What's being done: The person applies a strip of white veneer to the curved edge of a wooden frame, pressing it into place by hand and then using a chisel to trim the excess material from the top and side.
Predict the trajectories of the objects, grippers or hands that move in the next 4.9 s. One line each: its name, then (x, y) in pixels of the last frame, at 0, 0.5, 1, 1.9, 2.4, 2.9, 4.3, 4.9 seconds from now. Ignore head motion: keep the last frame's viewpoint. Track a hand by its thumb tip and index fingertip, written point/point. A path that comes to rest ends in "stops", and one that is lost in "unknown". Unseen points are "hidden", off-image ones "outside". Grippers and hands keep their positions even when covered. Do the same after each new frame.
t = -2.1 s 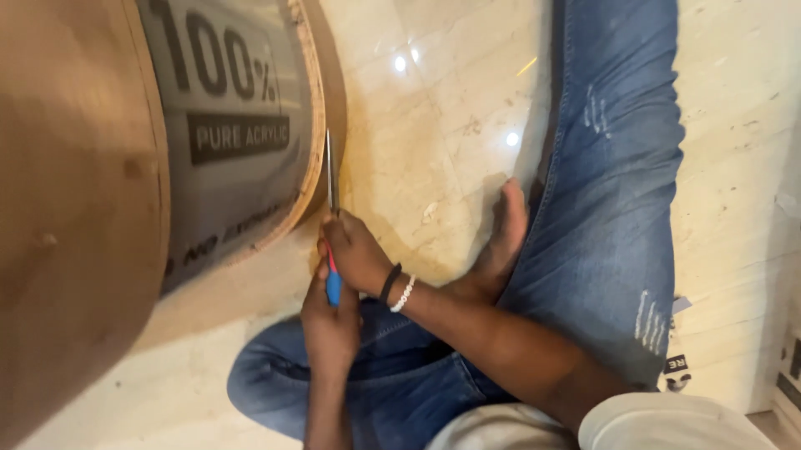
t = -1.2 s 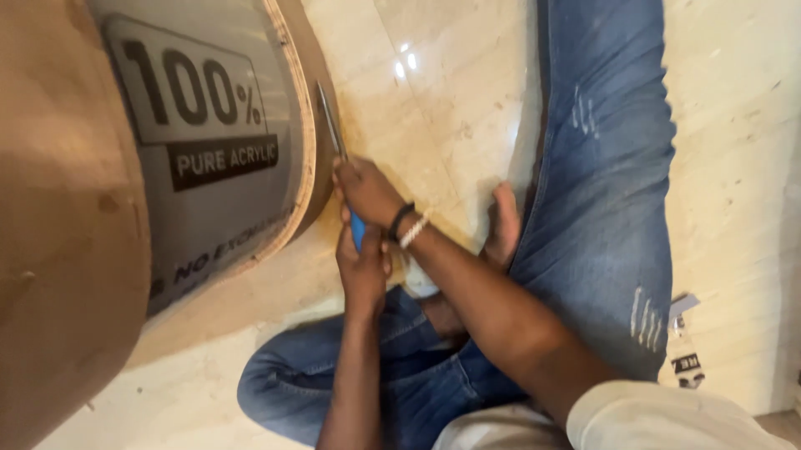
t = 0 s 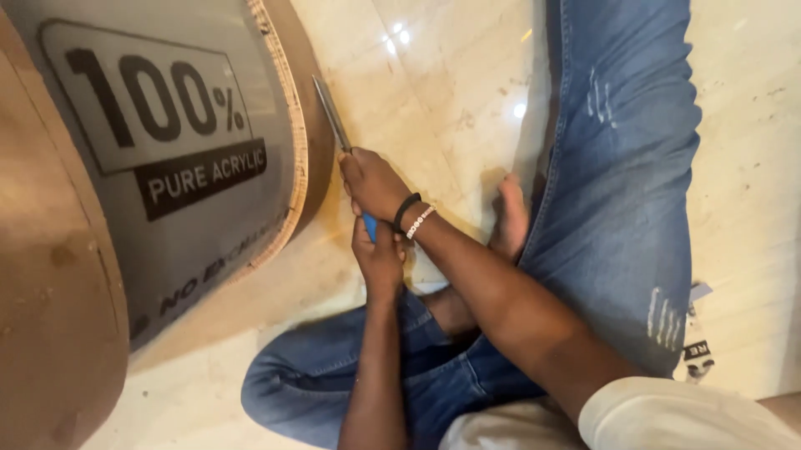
chisel with blue and red handle: (349, 162) (345, 147) (350, 162) (356, 179) (377, 225) (367, 206) (362, 183) (355, 176)
left hand: (385, 216)/(381, 200) (378, 207)/(381, 198) (383, 214)/(383, 201) (387, 227)/(385, 213) (387, 280)/(395, 272) (379, 263)/(386, 254) (388, 231)/(386, 236) (377, 220)/(381, 227)
right hand: (336, 147)/(345, 173) (338, 152)/(346, 175) (338, 148)/(348, 174) (350, 170)/(356, 192) (383, 135)/(376, 151) (417, 125)/(389, 155) (354, 197)/(376, 203) (345, 186)/(369, 191)

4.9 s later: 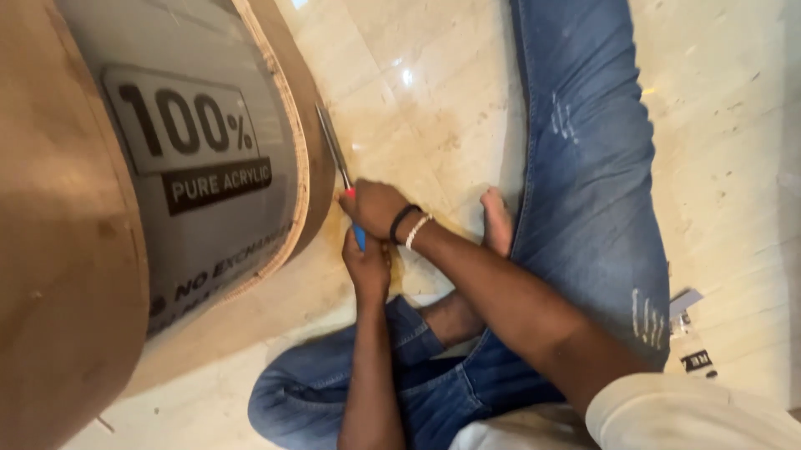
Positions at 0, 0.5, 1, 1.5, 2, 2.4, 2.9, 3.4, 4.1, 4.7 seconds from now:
chisel with blue and red handle: (348, 185) (345, 177) (346, 187) (354, 196) (364, 194) (362, 193) (354, 207) (344, 205) (345, 209) (349, 204)
left hand: (373, 224)/(377, 230) (371, 214)/(379, 219) (374, 218)/(379, 220) (383, 221)/(390, 221) (394, 223)/(402, 227) (392, 229)/(397, 226) (381, 253)/(378, 248) (375, 255)/(370, 247) (378, 250)/(367, 242) (382, 245)/(369, 237)
right hand: (340, 195)/(362, 198) (339, 192)/(362, 193) (337, 196)/(360, 196) (346, 210)/(369, 205) (360, 216)/(378, 211) (356, 204)/(368, 203) (345, 149)/(330, 127) (380, 113)/(381, 123) (307, 68)/(302, 65) (306, 124)/(287, 87)

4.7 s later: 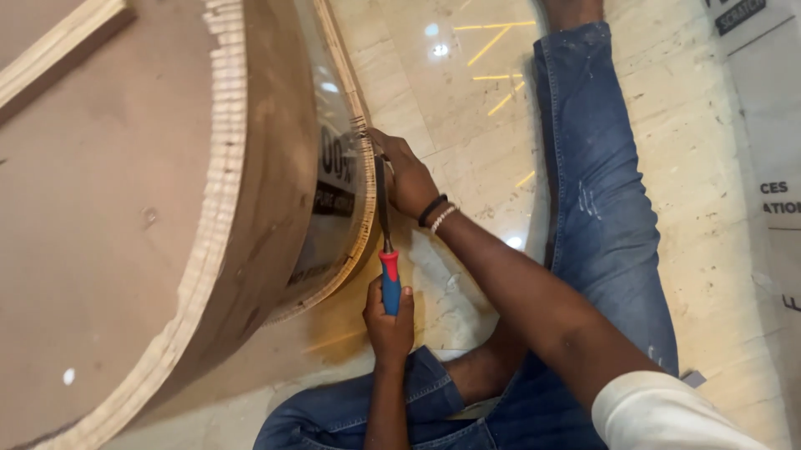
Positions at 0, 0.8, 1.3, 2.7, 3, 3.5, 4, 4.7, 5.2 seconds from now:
chisel with blue and red handle: (387, 243) (396, 243) (435, 197) (428, 193) (410, 179) (405, 155) (401, 135) (403, 140) (387, 192)
left hand: (408, 288)/(395, 278) (415, 289)/(403, 277) (356, 252)/(375, 250) outside (304, 416)/(316, 422) (296, 416)/(305, 421) (291, 408)/(298, 412) (358, 243)/(344, 205) (367, 259)/(367, 251)
right hand: (377, 164)/(373, 130) (414, 166)/(414, 142) (422, 197)/(421, 189) (417, 203)/(414, 187) (396, 175)/(399, 173) (373, 147)/(375, 141) (385, 141)/(385, 131) (394, 152)/(390, 143) (385, 185)/(376, 196)

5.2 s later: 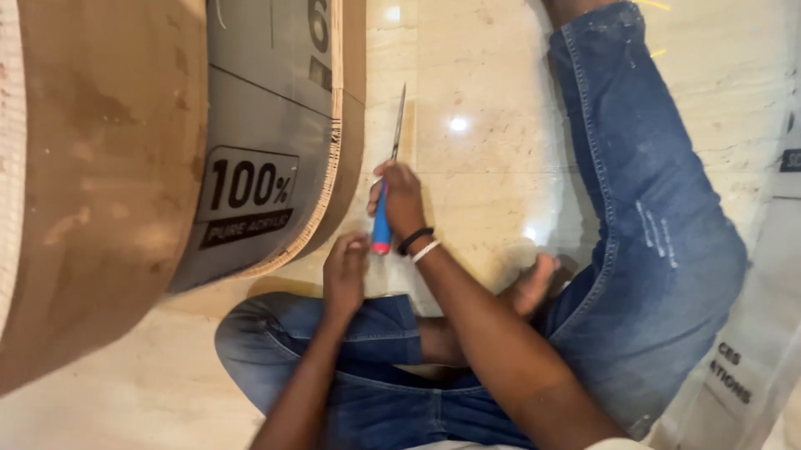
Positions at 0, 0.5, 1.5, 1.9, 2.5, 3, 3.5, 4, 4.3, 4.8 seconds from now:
chisel with blue and red handle: (390, 171) (345, 235) (350, 235) (351, 230) (351, 224) (354, 229) (351, 222) (352, 219) (352, 225) (353, 229)
left hand: (358, 241)/(364, 231) (345, 276)/(354, 275) (340, 266)/(362, 269) (340, 265)/(358, 267) (341, 253)/(361, 264) (343, 262)/(364, 272) (340, 254)/(361, 268) (343, 251)/(365, 260) (346, 260)/(366, 256) (344, 263)/(365, 277)
right hand: (388, 163)/(378, 174) (340, 235)/(336, 237) (345, 236)/(337, 240) (346, 233)/(343, 244) (346, 224)/(339, 231) (349, 229)/(345, 241) (345, 223)/(340, 234) (345, 220)/(341, 232) (346, 227)/(343, 239) (349, 228)/(344, 242)

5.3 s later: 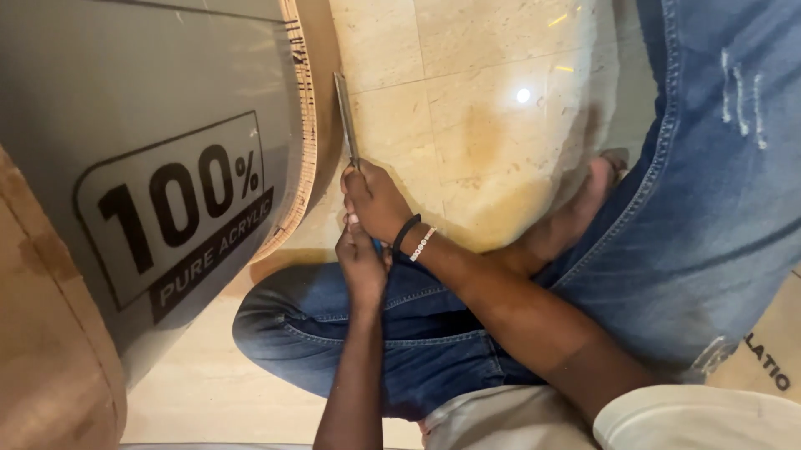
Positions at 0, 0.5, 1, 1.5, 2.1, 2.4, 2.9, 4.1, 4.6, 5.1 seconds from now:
left hand: (352, 217)/(379, 228) (352, 207)/(374, 218) (346, 203)/(371, 214) (356, 216)/(373, 198) (360, 217)/(386, 223) (357, 213)/(381, 214) (350, 217)/(371, 232) (348, 211)/(375, 228) (338, 207)/(364, 235) (373, 199)/(370, 211)
right hand: (349, 171)/(348, 191) (355, 161)/(346, 178) (350, 158)/(345, 179) (347, 162)/(347, 183) (357, 175)/(353, 195) (357, 171)/(356, 193) (351, 172)/(346, 191) (354, 173)/(354, 189) (356, 180)/(365, 175) (366, 152)/(372, 105)

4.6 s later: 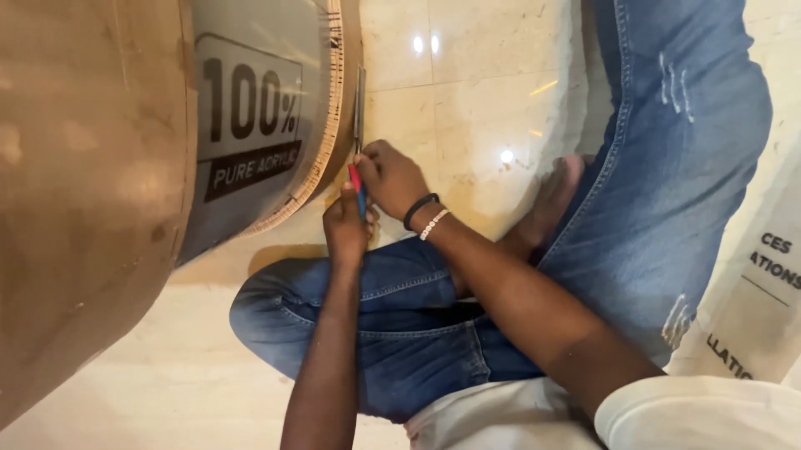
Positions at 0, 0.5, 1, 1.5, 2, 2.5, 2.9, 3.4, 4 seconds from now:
chisel with blue and red handle: (357, 153) (365, 145) (362, 133) (361, 133) (356, 139) (357, 136) (362, 141) stops
left hand: (347, 186)/(371, 214) (376, 176)/(375, 191) (377, 181)/(375, 191) (378, 175)/(377, 188) (373, 175)/(372, 182) (378, 175)/(382, 186) (370, 180)/(388, 192) (370, 178)/(388, 193) (368, 173)/(387, 190)
right hand: (361, 158)/(368, 157) (368, 134)/(371, 92) (366, 126)/(367, 84) (358, 122)/(358, 81) (356, 127)/(350, 85) (356, 124)/(351, 83) (358, 131)/(354, 89) (361, 136)/(361, 95) (363, 136)/(363, 95)

